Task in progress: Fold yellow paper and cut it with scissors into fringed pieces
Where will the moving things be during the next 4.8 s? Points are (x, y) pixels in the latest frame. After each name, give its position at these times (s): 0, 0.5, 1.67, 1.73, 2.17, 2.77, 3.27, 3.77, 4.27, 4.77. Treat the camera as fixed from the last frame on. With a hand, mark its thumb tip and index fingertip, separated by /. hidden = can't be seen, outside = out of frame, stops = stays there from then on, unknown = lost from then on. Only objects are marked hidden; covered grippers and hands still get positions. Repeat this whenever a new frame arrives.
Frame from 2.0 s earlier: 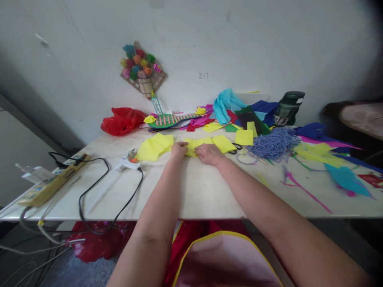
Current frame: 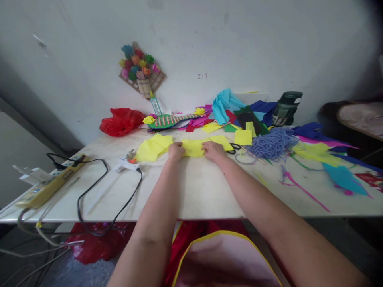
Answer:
yellow paper strip: (197, 147) (197, 147) (196, 148) (195, 148) (203, 142) (200, 143) (196, 143) stops
left hand: (183, 151)/(182, 144) (182, 151)/(182, 143) (184, 150)/(177, 144) (184, 150)/(178, 143) (202, 146)/(201, 142) (198, 150)/(195, 146) (194, 158)/(188, 150) (175, 151)/(177, 145) (177, 151)/(178, 149) (178, 151)/(179, 149)
right hand: (206, 150)/(201, 150) (204, 148)/(203, 150) (201, 151)/(199, 147) (201, 151)/(197, 145) (199, 154)/(194, 148) (199, 152)/(194, 148) (196, 153)/(191, 148) (189, 156)/(187, 150) stops

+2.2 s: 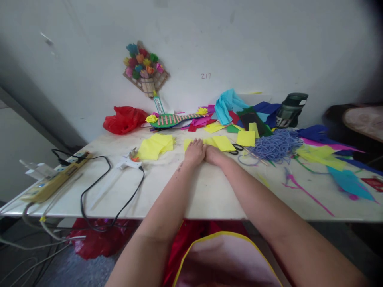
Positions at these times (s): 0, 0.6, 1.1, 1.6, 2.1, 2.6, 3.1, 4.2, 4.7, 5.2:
left hand: (204, 146)/(203, 141) (201, 150)/(197, 146) (197, 157)/(190, 149) (177, 150)/(179, 144) (180, 150)/(181, 148) (181, 150)/(181, 148) (181, 150)/(181, 148) (181, 149)/(181, 148) (180, 147)/(180, 147) (185, 150)/(180, 146)
right hand: (201, 154)/(196, 148) (201, 151)/(196, 147) (199, 153)/(193, 148) (192, 155)/(189, 150) stops

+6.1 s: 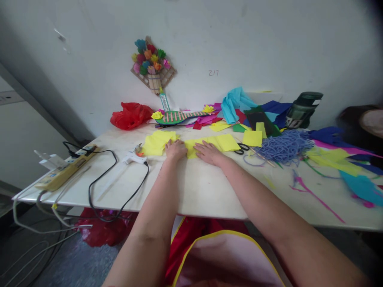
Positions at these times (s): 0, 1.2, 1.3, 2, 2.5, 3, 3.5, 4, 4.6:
yellow paper strip: (200, 142) (206, 140) (205, 141) (209, 144) (209, 140) (207, 139) (203, 143) stops
left hand: (184, 150)/(184, 144) (207, 150)/(205, 143) (206, 151)/(203, 145) unknown
right hand: (196, 153)/(193, 147) (201, 152)/(199, 144) (206, 150)/(204, 144) (213, 144)/(210, 138) (200, 145)/(199, 139) (205, 148)/(203, 143) stops

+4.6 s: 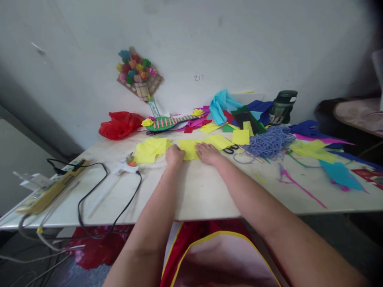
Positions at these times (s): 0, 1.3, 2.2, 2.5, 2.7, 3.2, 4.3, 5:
left hand: (182, 153)/(181, 152) (188, 154)/(188, 149) (188, 153)/(189, 150) (184, 153)/(184, 148) (185, 154)/(184, 148) (191, 151)/(188, 153) (188, 153)/(183, 154) (187, 154)/(189, 149)

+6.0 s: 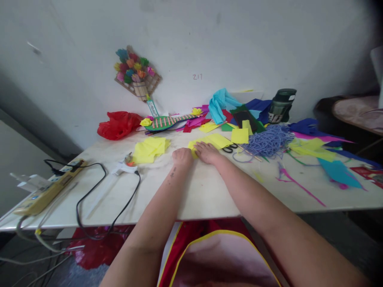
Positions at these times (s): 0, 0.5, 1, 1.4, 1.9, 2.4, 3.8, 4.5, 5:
black-handled scissors: (229, 147) (229, 147) (229, 147) (229, 147) (229, 147) (229, 147) (229, 147) (225, 146) (222, 141)
left hand: (189, 156)/(190, 154) (191, 148)/(183, 148) (192, 150)/(186, 148) (192, 150)/(187, 148) (193, 149)/(188, 149) (189, 149)/(187, 148) (184, 145)/(184, 148) (182, 144)/(183, 146) (181, 143)/(181, 145)

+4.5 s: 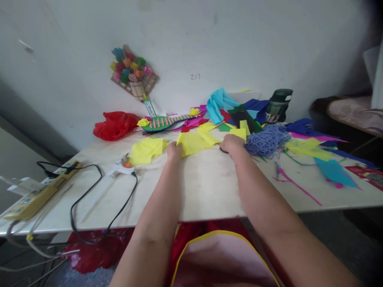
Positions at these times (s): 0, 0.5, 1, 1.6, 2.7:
black-handled scissors: (223, 147) (220, 142) (219, 133) (201, 144) (204, 139)
right hand: (221, 144)/(226, 141) (220, 144)/(223, 141) (220, 136)/(222, 133) (196, 139)/(199, 144) (204, 144)/(207, 142)

